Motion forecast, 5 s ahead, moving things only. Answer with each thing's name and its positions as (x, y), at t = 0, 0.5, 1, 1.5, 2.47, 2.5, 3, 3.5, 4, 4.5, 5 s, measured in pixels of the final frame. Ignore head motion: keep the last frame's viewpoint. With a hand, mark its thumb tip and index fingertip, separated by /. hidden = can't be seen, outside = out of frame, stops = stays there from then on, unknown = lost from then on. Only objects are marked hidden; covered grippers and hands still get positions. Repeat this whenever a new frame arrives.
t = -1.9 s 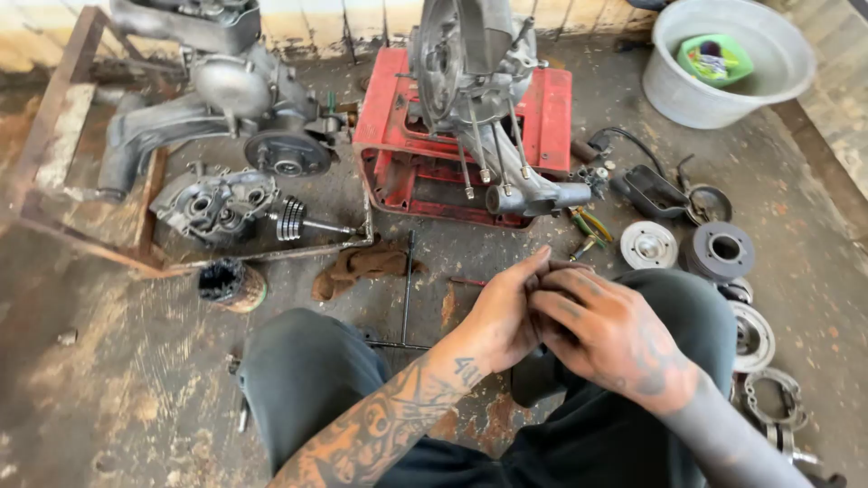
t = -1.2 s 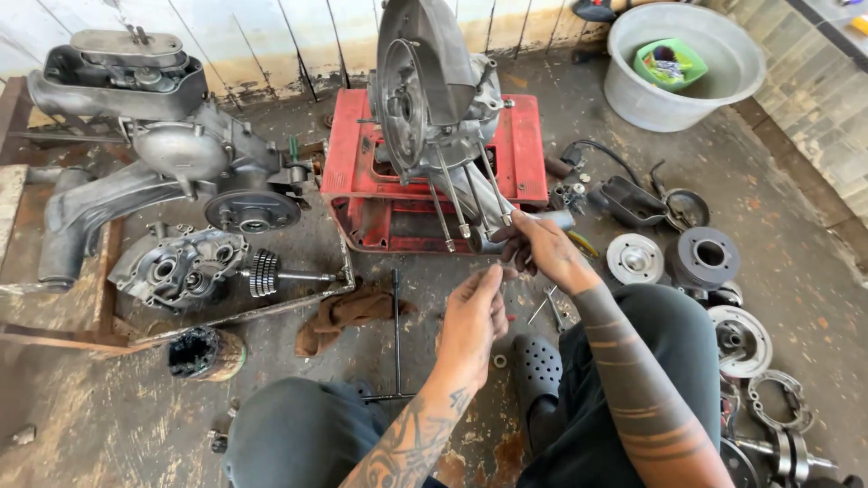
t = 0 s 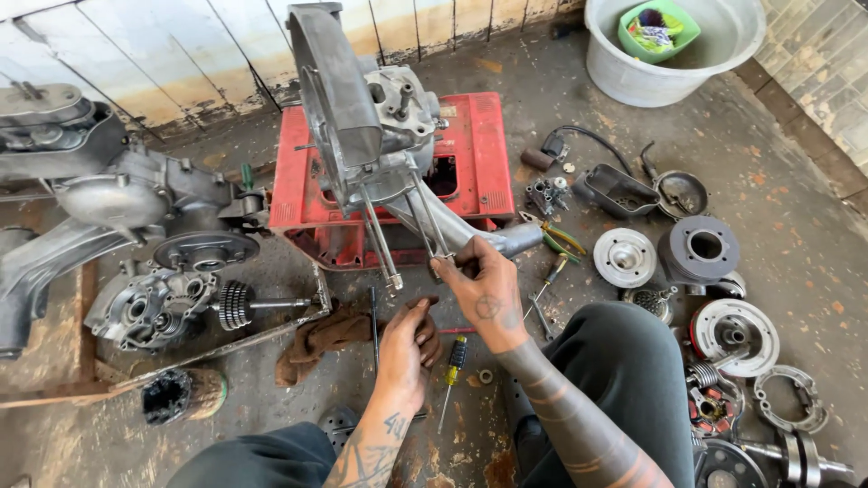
left hand: (419, 306)/(435, 299) (415, 306)/(426, 300) (418, 307)/(429, 301) (418, 308)/(429, 302) (423, 304)/(436, 298) (423, 304)/(435, 298) (427, 264)/(451, 277) (452, 248)/(463, 250) (452, 247)/(459, 248) stops
right hand: (439, 266)/(464, 274) (459, 249)/(442, 276) (438, 265)/(464, 265) (457, 248)/(460, 265) (452, 260)/(473, 271) (450, 260)/(475, 270) (469, 251)/(455, 271) (459, 259)/(462, 272) (473, 258)/(461, 267) (465, 253)/(460, 272) (467, 244)/(466, 271)

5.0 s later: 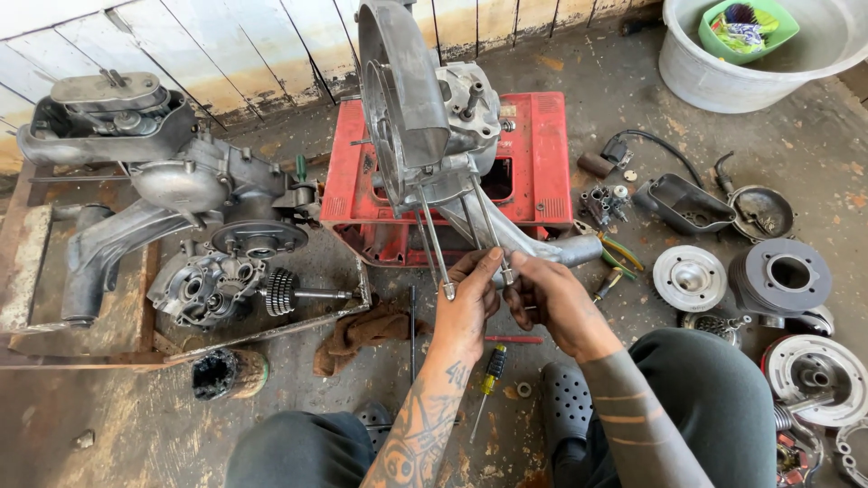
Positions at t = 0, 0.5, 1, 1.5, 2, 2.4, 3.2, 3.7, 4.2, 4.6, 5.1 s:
left hand: (497, 255)/(503, 258) (497, 255)/(503, 257) (495, 256)/(500, 257) (481, 308)/(489, 302) (434, 262)/(444, 261) (440, 262)/(447, 259) (440, 263)/(447, 260) (440, 262)/(447, 262) (440, 261)/(448, 260) (428, 260)/(439, 265) (432, 288)/(442, 289)
right hand: (516, 254)/(512, 282) (499, 274)/(509, 288) (503, 283)/(509, 295) (517, 281)/(508, 291) (451, 286)/(444, 293) (461, 267)/(438, 301) (464, 271)/(449, 299) (456, 277)/(458, 299) (452, 278)/(442, 300) (462, 295)/(442, 304) (505, 264)/(496, 284)

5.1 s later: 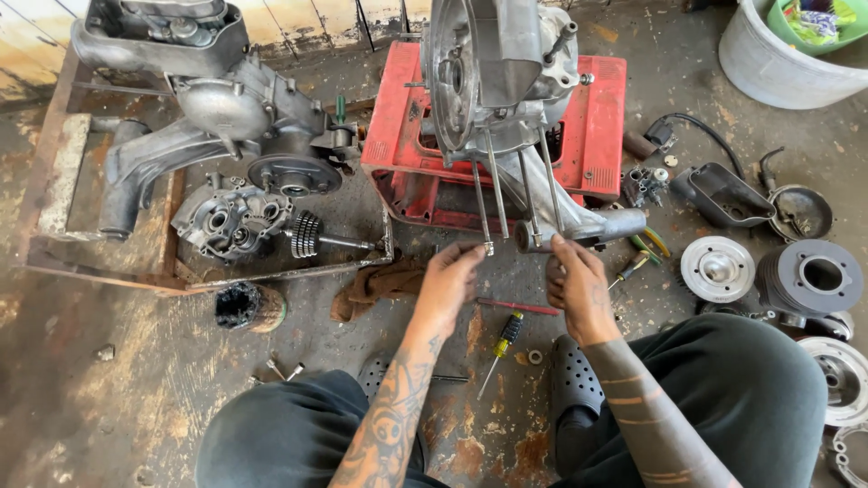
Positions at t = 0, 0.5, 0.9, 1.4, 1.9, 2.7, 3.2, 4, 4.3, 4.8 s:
silver nut: (537, 240) (533, 245) (535, 239) (535, 239) (535, 247) (517, 275) hidden hidden hidden hidden
left hand: (480, 249)/(488, 251) (530, 224)/(519, 242) (535, 223)/(524, 234) (533, 225)/(530, 230) (534, 226)/(528, 233) (516, 231)/(514, 235) (467, 224)/(475, 230) (473, 226)/(478, 225) stops
right hand: (558, 233)/(545, 252) (529, 253)/(537, 258) (542, 242)/(534, 252) (534, 246)/(537, 256) (546, 240)/(526, 254) (520, 267)/(506, 268) (491, 245)/(475, 262) (483, 246)/(483, 256) (489, 244)/(486, 257) (513, 248)/(498, 254)

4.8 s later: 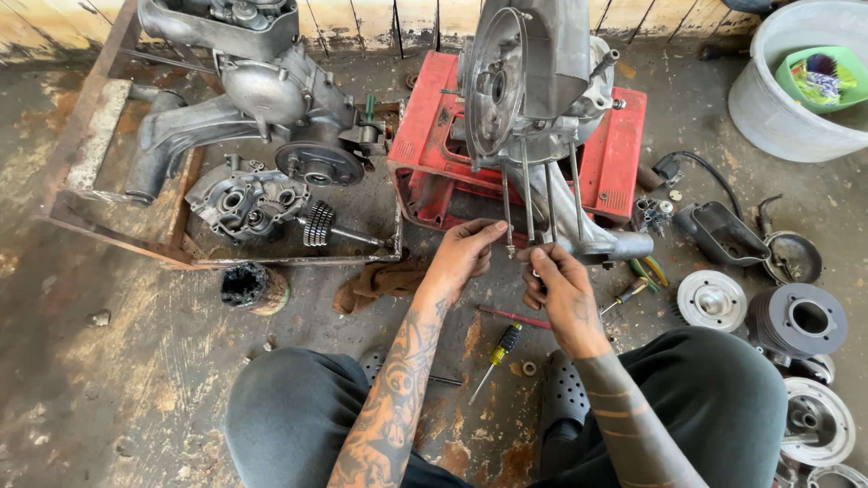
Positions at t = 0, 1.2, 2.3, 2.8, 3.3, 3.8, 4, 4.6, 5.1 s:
left hand: (502, 227)/(506, 228) (495, 262)/(507, 274) (502, 254)/(504, 264) (496, 254)/(495, 269) (502, 248)/(506, 250) (488, 247)/(497, 256) (484, 256)/(494, 262) (486, 279)/(496, 285) (499, 293)/(511, 299)
right hand: (537, 250)/(522, 255) (521, 247)/(506, 255) (525, 253)/(519, 247) (515, 255)/(504, 250) (505, 259)/(507, 257) (638, 261)/(624, 252) (726, 251)/(701, 240) (621, 199)/(628, 193) (616, 206)/(620, 197)

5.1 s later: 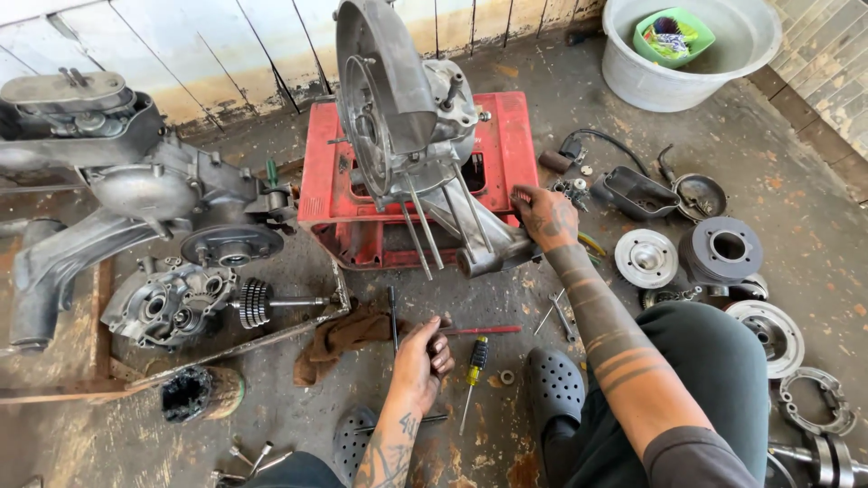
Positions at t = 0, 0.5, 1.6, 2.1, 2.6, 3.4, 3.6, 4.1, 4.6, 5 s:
left hand: (433, 321)/(446, 323) (437, 310)/(451, 314) (496, 263)/(496, 258) (489, 250)/(495, 257) (489, 248)/(493, 254) (496, 261)/(493, 251) (492, 259)/(494, 250) stops
right hand: (517, 202)/(518, 192) (516, 208)/(519, 206) (499, 256)/(500, 243) (505, 256)/(506, 243) (510, 255)/(510, 245) (514, 260)/(504, 248) (509, 260)/(503, 246) (510, 247)/(505, 239) (507, 244)/(507, 253) (496, 247)/(504, 252)

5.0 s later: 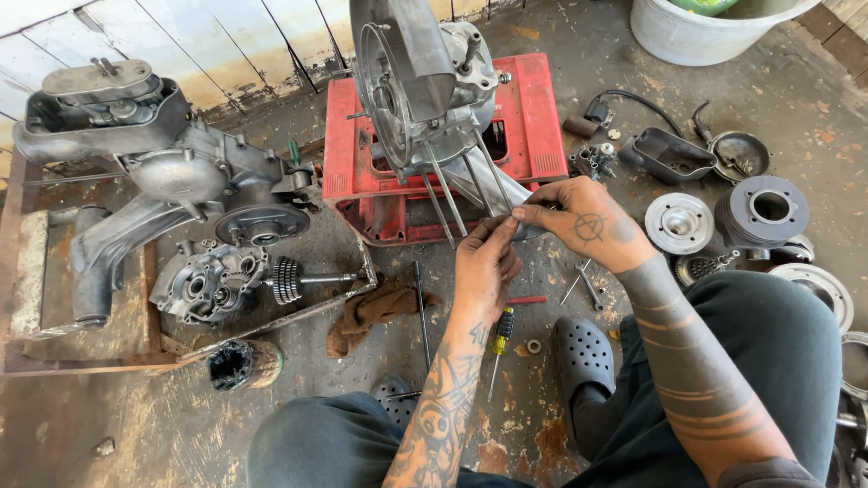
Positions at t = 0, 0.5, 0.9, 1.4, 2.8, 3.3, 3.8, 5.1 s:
left hand: (513, 220)/(513, 221) (513, 218)/(514, 221) (509, 215)/(510, 219) (505, 221)/(504, 219) (505, 216)/(507, 209) (505, 215)/(507, 216) (504, 214)/(507, 213) (500, 211)/(504, 204)
right hand: (518, 213)/(526, 218) (519, 208)/(525, 212) (519, 203)/(524, 208) (524, 204)/(527, 216) (520, 206)/(523, 213) (515, 210)/(522, 213) (516, 210)/(523, 211) (519, 198)/(517, 199)

